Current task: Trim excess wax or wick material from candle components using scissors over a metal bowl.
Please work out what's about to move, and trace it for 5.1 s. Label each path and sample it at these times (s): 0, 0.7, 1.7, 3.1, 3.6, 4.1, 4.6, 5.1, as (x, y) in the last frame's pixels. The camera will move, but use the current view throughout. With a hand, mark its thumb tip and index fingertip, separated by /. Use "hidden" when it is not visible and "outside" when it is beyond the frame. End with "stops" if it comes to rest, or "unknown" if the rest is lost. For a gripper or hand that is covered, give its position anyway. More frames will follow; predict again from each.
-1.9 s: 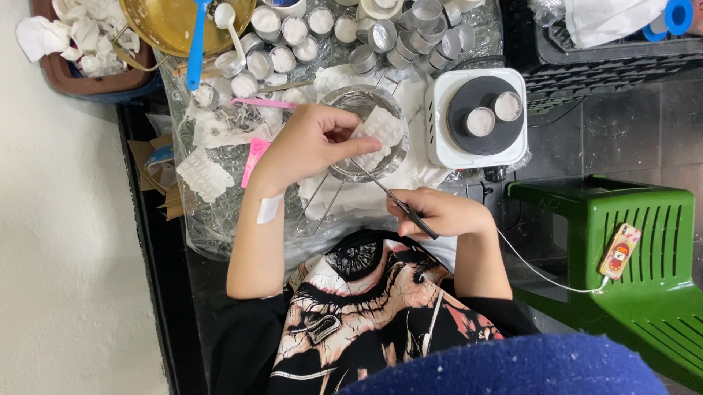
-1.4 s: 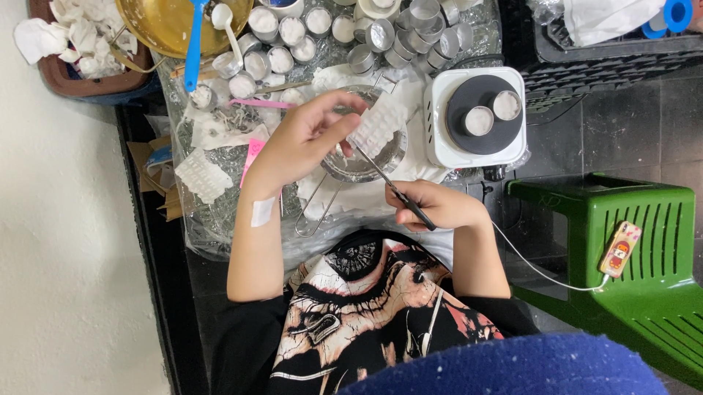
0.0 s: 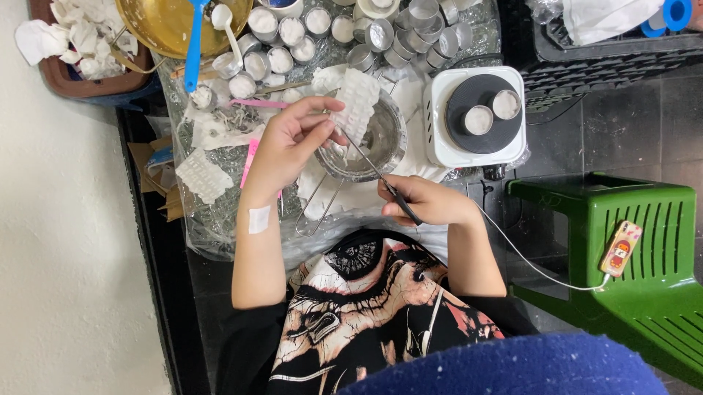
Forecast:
black-handled scissors: (384, 183) (375, 163) (373, 117) (425, 134) (370, 188) (372, 185) (376, 177) (373, 178)
textured white wax sheet: (356, 103) (340, 102) (316, 106) (284, 150) stops
small wax offcut with wick: hidden hidden hidden (364, 155) (361, 145) (374, 149) (352, 128) (349, 132)
left hand: (332, 127)/(342, 108) (334, 134)/(337, 116) (315, 140)/(296, 106) (357, 167)/(345, 144) (356, 153)/(336, 131) (371, 159)/(354, 134) (351, 145)/(347, 116) (341, 140)/(336, 124)
right hand: (383, 211)/(396, 204) (347, 145)/(373, 141) (329, 128)/(365, 118) (376, 152)/(404, 138) (364, 231)/(359, 205) (367, 229)/(349, 194) (374, 213)/(367, 196) (369, 215)/(364, 198)

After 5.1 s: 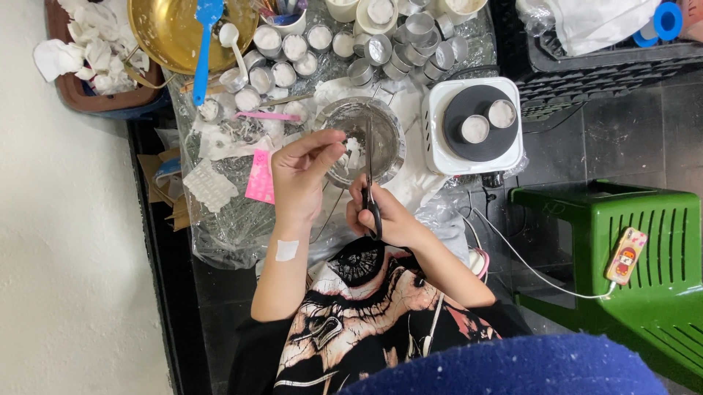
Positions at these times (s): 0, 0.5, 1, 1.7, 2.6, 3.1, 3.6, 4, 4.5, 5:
black-handled scissors: (369, 184) (366, 191) (366, 194) (370, 193) (369, 196) (375, 184) (385, 175) (390, 173) (388, 179) (362, 206)
textured white wax sheet: (279, 155) (279, 155) (279, 155) (279, 155) (279, 155) (279, 155) (279, 155) (279, 155) (279, 170) (309, 168)
small wax offcut with wick: (345, 140) (351, 136) (351, 141) (348, 143) (345, 140) (312, 139) hidden hidden hidden hidden
left hand: (338, 148)/(333, 133) (342, 148)/(335, 125) (349, 153)/(340, 136) (342, 153)/(332, 134) (340, 150)/(331, 134) (312, 149)/(302, 131) (201, 123)/(188, 116) (236, 148)/(223, 135) (293, 170)/(279, 167) (318, 169)/(307, 150)
right hand: (365, 220)/(362, 204) (364, 231)/(362, 211) (365, 233)/(367, 215) (379, 232)/(371, 218) (373, 235)/(375, 221) (375, 212)/(371, 205) (379, 197)/(378, 197) (381, 192)/(383, 194) (380, 197)/(381, 199) (368, 245)/(365, 230)

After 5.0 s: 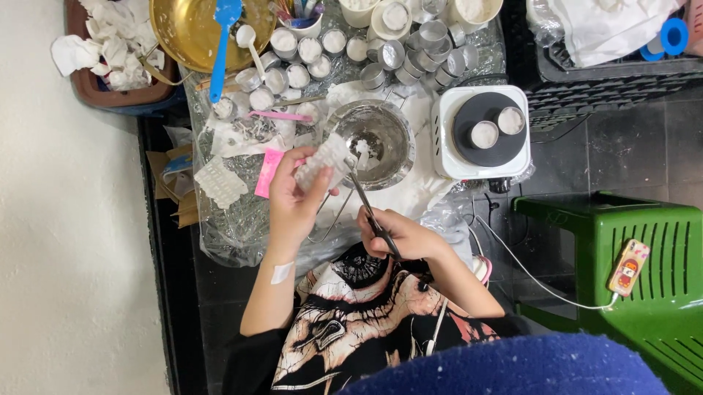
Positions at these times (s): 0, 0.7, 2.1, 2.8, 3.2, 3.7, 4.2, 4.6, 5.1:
black-handled scissors: (368, 210) (375, 205) (389, 211) (391, 213) (394, 213) (396, 214) (394, 214) (394, 212) (393, 207)
textured white wax sheet: (324, 162) (339, 156) (347, 140) (355, 147) (362, 149) (373, 158) (374, 157) (377, 156) (377, 150)
left hand: (327, 171)/(317, 153) (343, 166)/(332, 147) (349, 168)/(331, 122) (346, 158)/(342, 129) (360, 159)/(371, 122) (366, 169)/(377, 111) (367, 165)/(367, 147) (372, 166)/(369, 152) (370, 156)/(368, 147)
right hand: (373, 246)/(370, 234) (381, 240)/(380, 230) (393, 243)/(392, 232) (397, 248)/(398, 237) (400, 246)/(405, 237) (402, 246)/(408, 236) (399, 249)/(403, 235) (398, 244)/(403, 234) (395, 238)/(403, 229)

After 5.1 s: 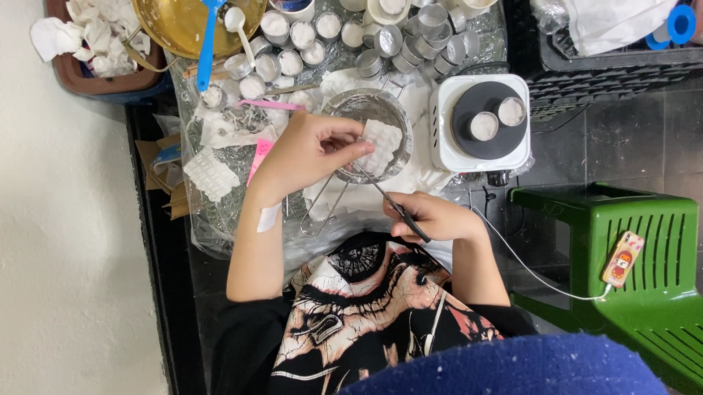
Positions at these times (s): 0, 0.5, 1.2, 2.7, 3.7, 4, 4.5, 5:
black-handled scissors: (391, 202) (390, 199) (388, 189) (429, 154) (381, 196) stops
textured white wax sheet: (378, 146) (370, 139) (269, 129) (288, 119) stops
left hand: (368, 150)/(367, 139) (361, 148)/(358, 143) (269, 144)/(260, 132) (360, 161)/(362, 130) (376, 168)/(366, 165) (376, 172)/(371, 169) (370, 172)/(364, 168) (364, 169)/(364, 166)
right hand: (393, 234)/(401, 223) (386, 224)/(398, 218) (380, 220)/(396, 212) (420, 177)/(400, 162) (381, 228)/(358, 210) (378, 232)/(356, 207) (377, 232)/(359, 204) (374, 230)/(380, 213)

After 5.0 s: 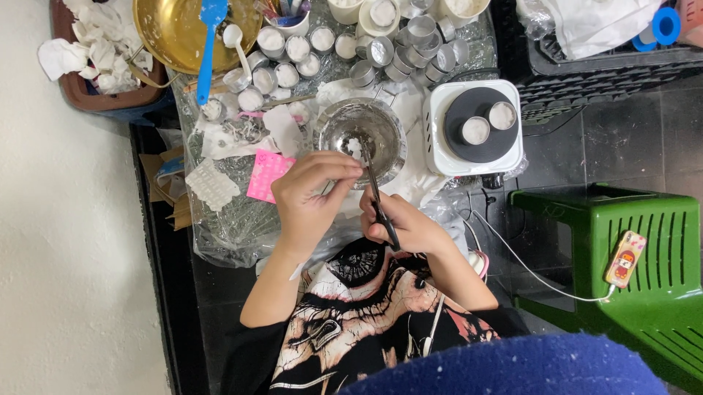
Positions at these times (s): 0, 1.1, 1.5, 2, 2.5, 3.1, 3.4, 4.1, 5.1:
black-handled scissors: (376, 197) (378, 190) (384, 185) (388, 179) (396, 174) (390, 181) (409, 154) (419, 146) (369, 211)
textured white wax sheet: (283, 129) (283, 129) (283, 129) (283, 129) (283, 129) (324, 135) (370, 152) (381, 151) (348, 124)
left hand: (357, 173)/(356, 171) (272, 153)/(269, 152) (207, 121)/(202, 118) (273, 177)/(245, 156) (279, 178)/(257, 162) (291, 151)/(292, 144) (342, 170)/(341, 160) (356, 180)/(356, 162) (336, 162)/(331, 145)
right hand: (370, 233)/(376, 216) (395, 198)/(371, 217) (402, 180)/(372, 210) (413, 167)/(368, 199) (422, 162)/(381, 194) (394, 191)/(367, 198) (381, 158)/(384, 136) (392, 151)/(394, 145) (369, 245)/(366, 236)

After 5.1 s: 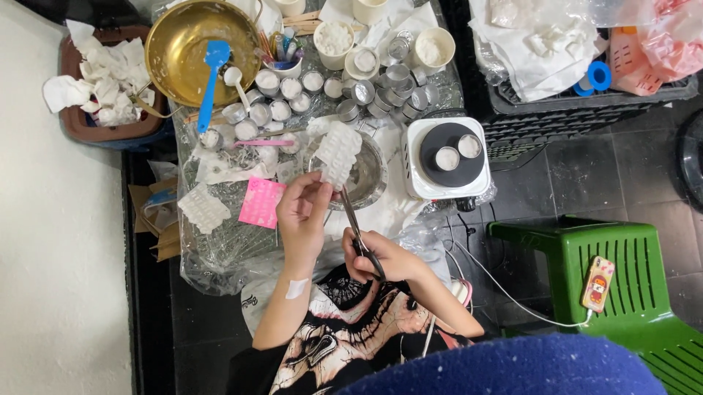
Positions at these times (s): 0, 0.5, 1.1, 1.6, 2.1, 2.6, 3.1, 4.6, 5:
black-handled scissors: (357, 233) (358, 231) (366, 234) (365, 231) (374, 238) (376, 238) (376, 237) (396, 189) (393, 189)
textured white wax sheet: (338, 154) (339, 154) (350, 160) (341, 152) (333, 163) (336, 163) (337, 162) (365, 171) (357, 172)
left hand: (327, 189)/(323, 174) (325, 189)/(322, 174) (324, 188)/(324, 176) (325, 188)/(325, 175) (325, 190)/(321, 177) (328, 191)/(324, 180) (329, 190)/(326, 182) (350, 200)/(356, 196) (353, 200)/(357, 187)
right hand: (358, 263)/(355, 258) (360, 260)/(365, 256) (368, 262)/(370, 256) (371, 262)/(369, 256) (367, 266)/(378, 250) (365, 263)/(381, 248) (364, 261)/(378, 246) (369, 202)/(369, 201) (370, 204)/(367, 201)

